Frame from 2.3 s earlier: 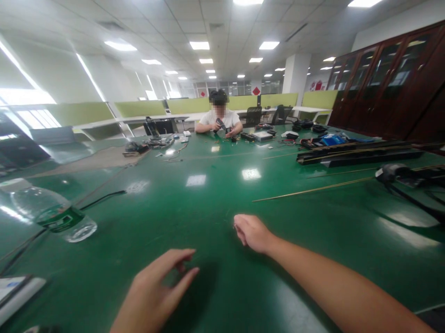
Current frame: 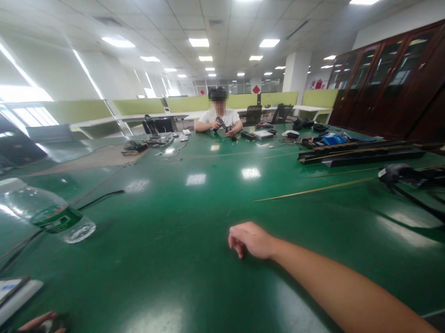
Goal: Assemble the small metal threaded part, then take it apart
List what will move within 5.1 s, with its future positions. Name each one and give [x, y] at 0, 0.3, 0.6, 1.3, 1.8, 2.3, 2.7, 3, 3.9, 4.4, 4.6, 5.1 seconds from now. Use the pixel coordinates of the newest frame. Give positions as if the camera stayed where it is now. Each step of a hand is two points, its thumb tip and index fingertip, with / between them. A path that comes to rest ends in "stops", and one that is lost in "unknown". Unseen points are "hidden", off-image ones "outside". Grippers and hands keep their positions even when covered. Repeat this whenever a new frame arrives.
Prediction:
small cylindrical metal threaded part: hidden [161, 253] [234, 232] [227, 239] [227, 237] [227, 234] stops
right hand: [229, 228]/[232, 249] [230, 236]/[232, 245] [238, 237]/[239, 230] [241, 241]/[238, 233] [241, 239]/[238, 231] [239, 236]/[234, 227] [238, 234]/[233, 225] [236, 236]/[232, 225] [237, 235]/[233, 229] [235, 235]/[231, 232] [235, 237]/[232, 234] [236, 237]/[234, 235]

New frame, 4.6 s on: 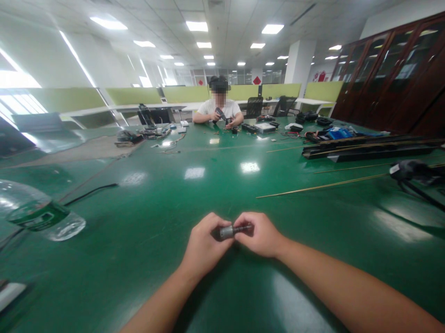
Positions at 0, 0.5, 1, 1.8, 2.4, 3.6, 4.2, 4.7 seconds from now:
small cylindrical metal threaded part: [231, 231] [231, 231] [230, 232] [226, 229] [223, 226] [167, 224] [99, 281] outside
left hand: [232, 235]/[230, 231] [233, 235]/[229, 231] [233, 235]/[229, 231] [229, 233]/[226, 227] [224, 229]/[222, 224] [180, 228]/[176, 218] unknown
right hand: [238, 236]/[235, 232] [238, 235]/[237, 233] [239, 235]/[237, 233] [236, 232]/[237, 230] [238, 228]/[239, 225] [243, 211]/[252, 232] [235, 218]/[246, 241] [227, 251]/[250, 253]

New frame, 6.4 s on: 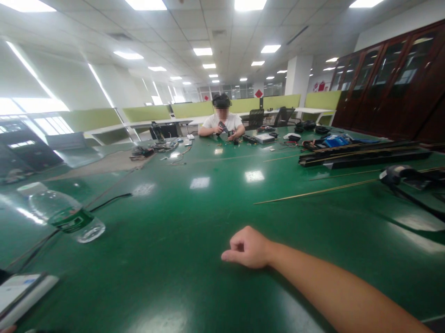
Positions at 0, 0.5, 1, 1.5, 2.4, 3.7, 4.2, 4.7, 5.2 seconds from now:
small cylindrical metal threaded part: hidden hidden [164, 251] [223, 233] [220, 228] [222, 225] [224, 228] stops
right hand: [221, 260]/[240, 260] [221, 263]/[240, 261] [221, 261]/[240, 260] [232, 226]/[239, 250] [232, 231]/[239, 249] [231, 236]/[231, 221] [234, 237]/[230, 228] [232, 238]/[229, 233] [231, 238]/[230, 234]

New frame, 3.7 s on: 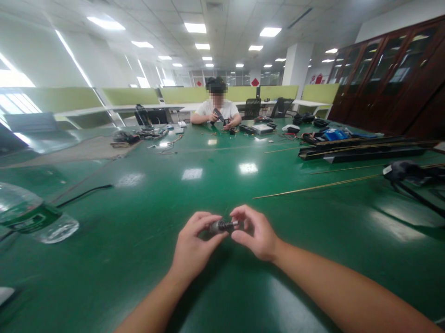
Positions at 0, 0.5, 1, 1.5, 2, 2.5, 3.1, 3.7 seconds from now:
right hand: [231, 236]/[231, 218] [233, 236]/[229, 226] [232, 237]/[228, 232] [230, 237]/[229, 232] [230, 236]/[230, 232] [229, 235]/[230, 231] [231, 230]/[232, 230] [232, 228]/[233, 228]

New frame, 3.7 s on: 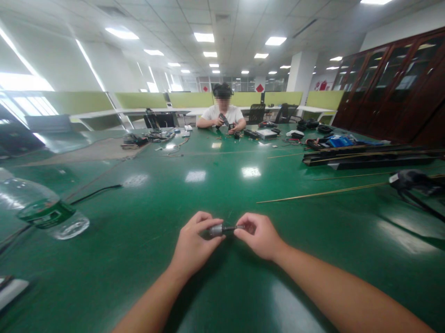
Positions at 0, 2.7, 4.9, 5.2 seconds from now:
small cylindrical metal threaded part: [221, 230] outside hidden hidden
right hand: [236, 231]/[237, 231] [237, 217]/[245, 238] [234, 229]/[238, 245] [233, 229]/[237, 241]

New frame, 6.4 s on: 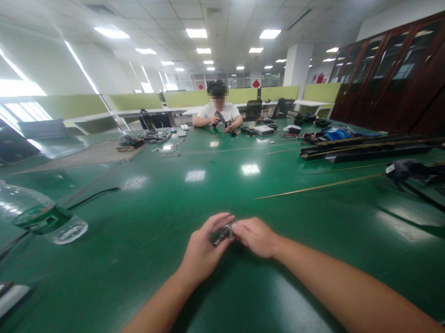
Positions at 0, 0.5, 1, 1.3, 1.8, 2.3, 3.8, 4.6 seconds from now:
small cylindrical metal threaded part: [222, 234] [227, 232] [229, 233] [230, 231] [228, 227] [228, 227] [228, 231] [226, 230]
left hand: [232, 237]/[229, 217] [232, 238]/[232, 222] [233, 238]/[235, 225] [234, 239]/[235, 226] [230, 235]/[228, 222] [229, 233]/[229, 222] [228, 235]/[229, 228] [225, 234]/[227, 226]
right hand: [232, 226]/[240, 244] [233, 225]/[242, 243] [233, 225]/[240, 244] [234, 223]/[241, 246] [238, 221]/[235, 228] [238, 234]/[232, 226] [234, 235]/[231, 233] [233, 234]/[232, 232]

